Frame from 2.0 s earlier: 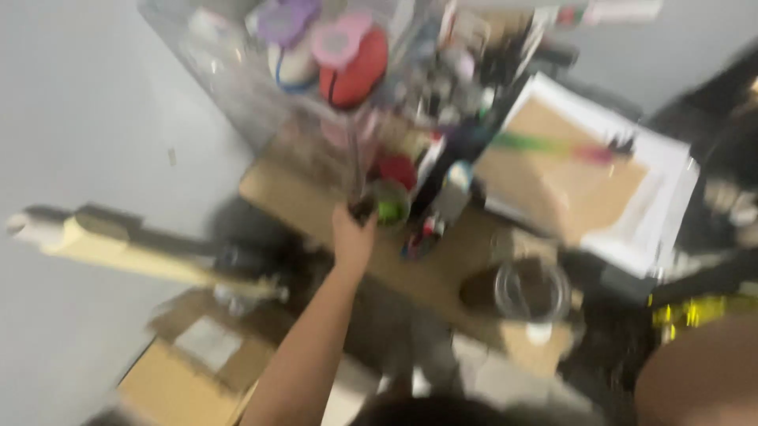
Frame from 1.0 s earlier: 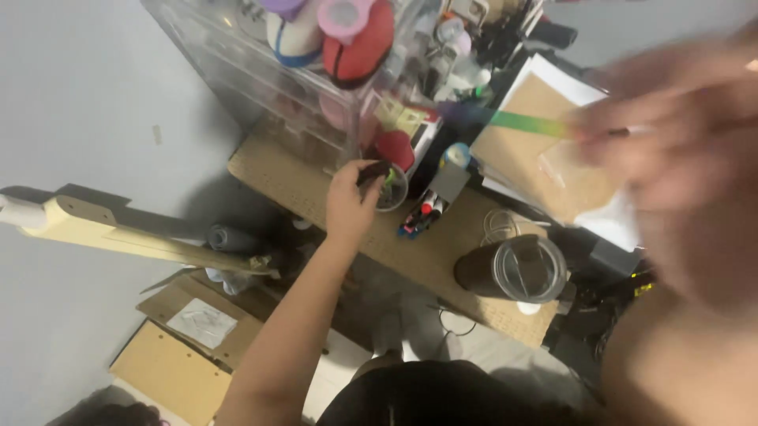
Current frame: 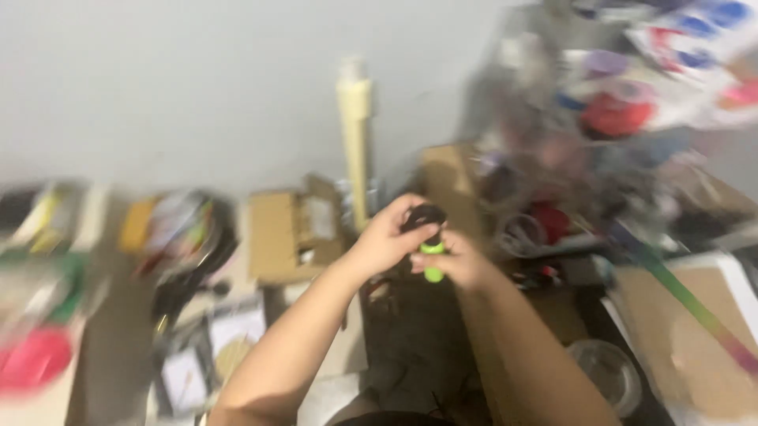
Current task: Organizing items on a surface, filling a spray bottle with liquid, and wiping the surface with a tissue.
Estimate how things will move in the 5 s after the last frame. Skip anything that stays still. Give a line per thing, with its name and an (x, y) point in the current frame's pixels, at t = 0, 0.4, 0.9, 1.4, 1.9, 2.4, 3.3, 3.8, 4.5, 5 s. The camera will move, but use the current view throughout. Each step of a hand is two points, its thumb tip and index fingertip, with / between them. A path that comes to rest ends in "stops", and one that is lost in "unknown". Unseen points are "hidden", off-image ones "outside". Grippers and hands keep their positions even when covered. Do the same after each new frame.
small green bottle: (434, 262) (295, 352) outside outside outside outside outside outside outside outside
black spray nozzle with tube: (424, 218) (291, 262) (74, 397) outside outside outside outside outside outside outside
left hand: (433, 230)/(433, 213) (268, 329)/(269, 297) outside outside outside outside outside outside outside outside
right hand: (419, 260)/(415, 246) (291, 347)/(278, 345) outside outside outside outside outside outside outside outside

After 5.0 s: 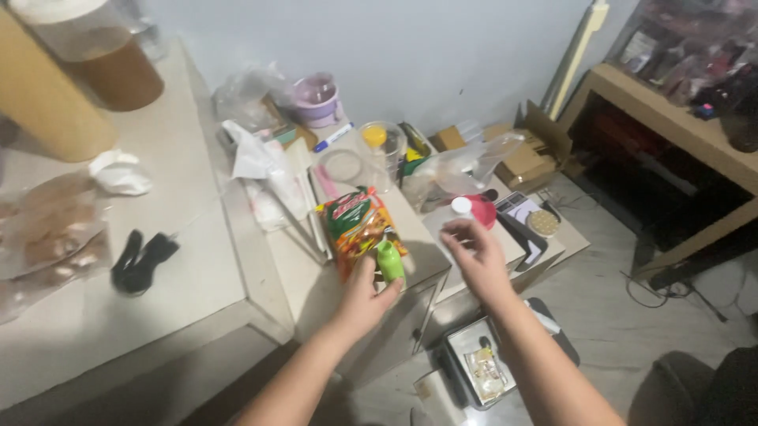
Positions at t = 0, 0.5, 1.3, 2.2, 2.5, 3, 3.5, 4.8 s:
small green bottle: (390, 262) (446, 218) (457, 214) (436, 208) (432, 204) (441, 201) (453, 201) (463, 202)
translucent white plastic jug: (448, 243) (448, 243) (448, 243) (448, 243) (448, 243) (468, 244) (528, 225) (556, 206)
white jug cap: (461, 206) hidden hidden (489, 208) (455, 246) stops
left hand: (400, 283)/(388, 253) (455, 220)/(443, 205) (468, 224)/(456, 204) (458, 212)/(441, 200) (456, 210)/(437, 197) (453, 205)/(437, 187) (461, 211)/(455, 186) (473, 213)/(465, 188)
right hand: (437, 250)/(439, 235) (456, 213)/(471, 202) (476, 217)/(466, 193) (480, 226)/(483, 207) (453, 269)/(457, 247) (474, 231)/(474, 233) (505, 193)/(512, 196) (499, 194)/(517, 184)

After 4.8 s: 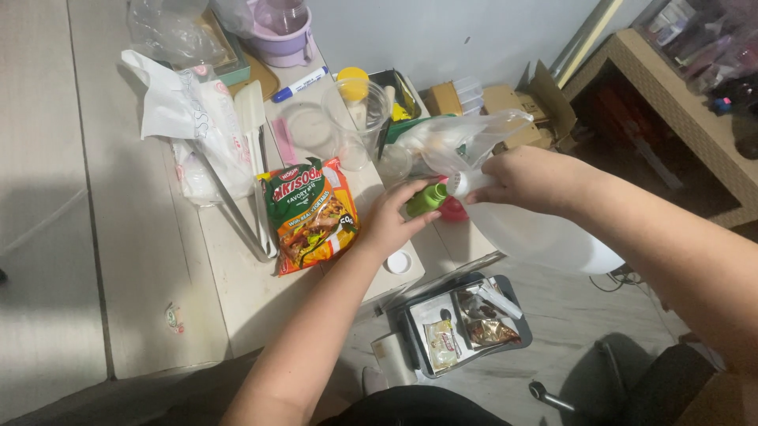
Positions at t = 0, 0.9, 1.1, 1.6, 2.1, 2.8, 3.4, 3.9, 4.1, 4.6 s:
translucent white plastic jug: (539, 227) (559, 220) (559, 219) (565, 219) (567, 219) (574, 217) (578, 213) stops

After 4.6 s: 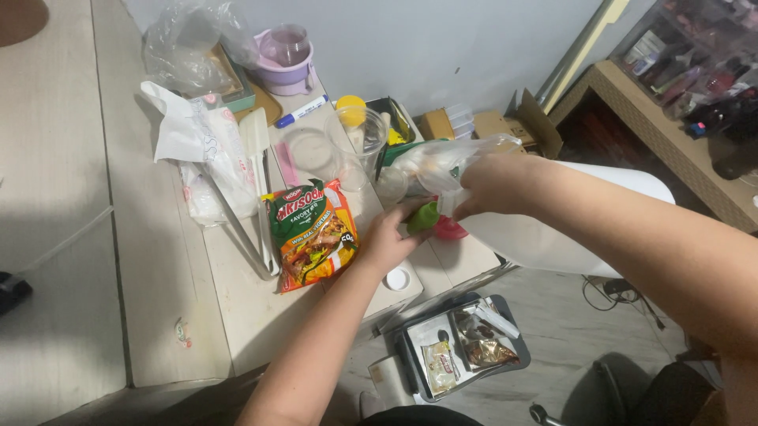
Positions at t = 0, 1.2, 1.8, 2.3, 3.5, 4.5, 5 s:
small green bottle: (423, 218) (422, 218) (423, 217) (422, 217) (420, 216) (405, 211) (403, 212)
translucent white plastic jug: (563, 227) (561, 226) (561, 227) (559, 228) (512, 247) (429, 246) (429, 246)
left hand: (432, 233)/(430, 199) (432, 232)/(429, 199) (432, 232)/(430, 200) (430, 233)/(429, 200) (430, 232)/(422, 198) (419, 220)/(407, 192) (416, 223)/(406, 194)
right hand: (458, 221)/(479, 199) (457, 222)/(476, 199) (457, 222)/(476, 198) (456, 223)/(477, 199) (461, 222)/(480, 209) (425, 281)/(436, 244) (393, 314)/(396, 286)

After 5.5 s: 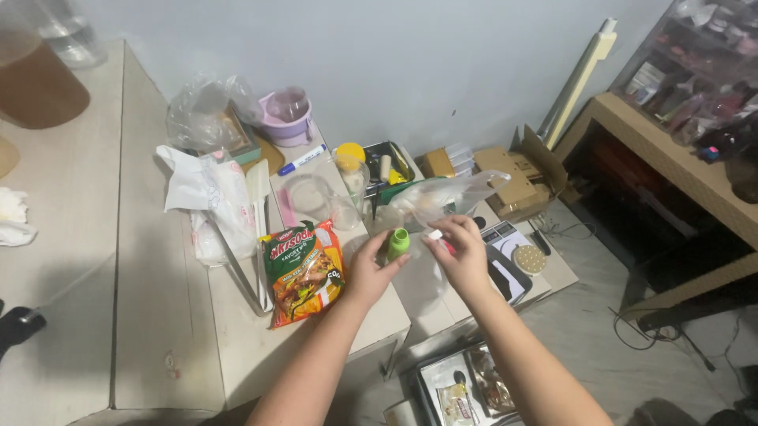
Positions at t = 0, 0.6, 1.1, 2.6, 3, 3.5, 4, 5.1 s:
small green bottle: (397, 245) (399, 246) (396, 243) (395, 234) (397, 232) (399, 224) (86, 334) outside
black spray nozzle with tube: (18, 328) (18, 328) (18, 328) (18, 328) (18, 328) (18, 328) (18, 328) outside
white jug cap: (434, 237) (430, 238) (429, 237) (427, 232) (432, 228) (433, 229) (393, 291) (393, 291)
left hand: (408, 258)/(397, 230) (411, 258)/(400, 230) (407, 255)/(396, 229) (405, 244)/(386, 221) (410, 242)/(392, 218) (412, 243)/(396, 208) (122, 370)/(86, 303) outside
right hand: (427, 245)/(431, 226) (422, 249)/(429, 242) (416, 247)/(423, 225) (416, 235)/(432, 226) (419, 236)/(432, 220) (424, 233)/(428, 220) (313, 247)/(315, 229) outside

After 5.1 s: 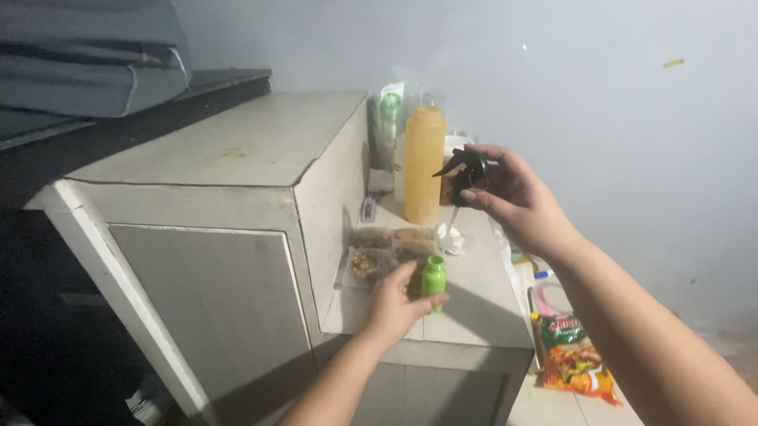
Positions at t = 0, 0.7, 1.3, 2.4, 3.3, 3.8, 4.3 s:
small green bottle: (434, 283) (435, 263) (434, 263) (429, 266) (421, 261) (269, 171) (231, 174)
black spray nozzle with tube: (465, 174) (443, 206) (430, 218) (411, 225) (416, 200) (268, 78) (246, 89)
left hand: (445, 296)/(431, 267) (445, 278)/(432, 254) (442, 275)/(433, 250) (441, 272)/(426, 249) (431, 264)/(419, 239) (309, 120)/(294, 100) (268, 130)/(244, 76)
right hand: (466, 198)/(461, 156) (448, 224)/(443, 189) (438, 241)/(433, 232) (450, 242)/(426, 230) (422, 230)/(410, 227) (436, 169)/(406, 153) (467, 190)/(458, 181)

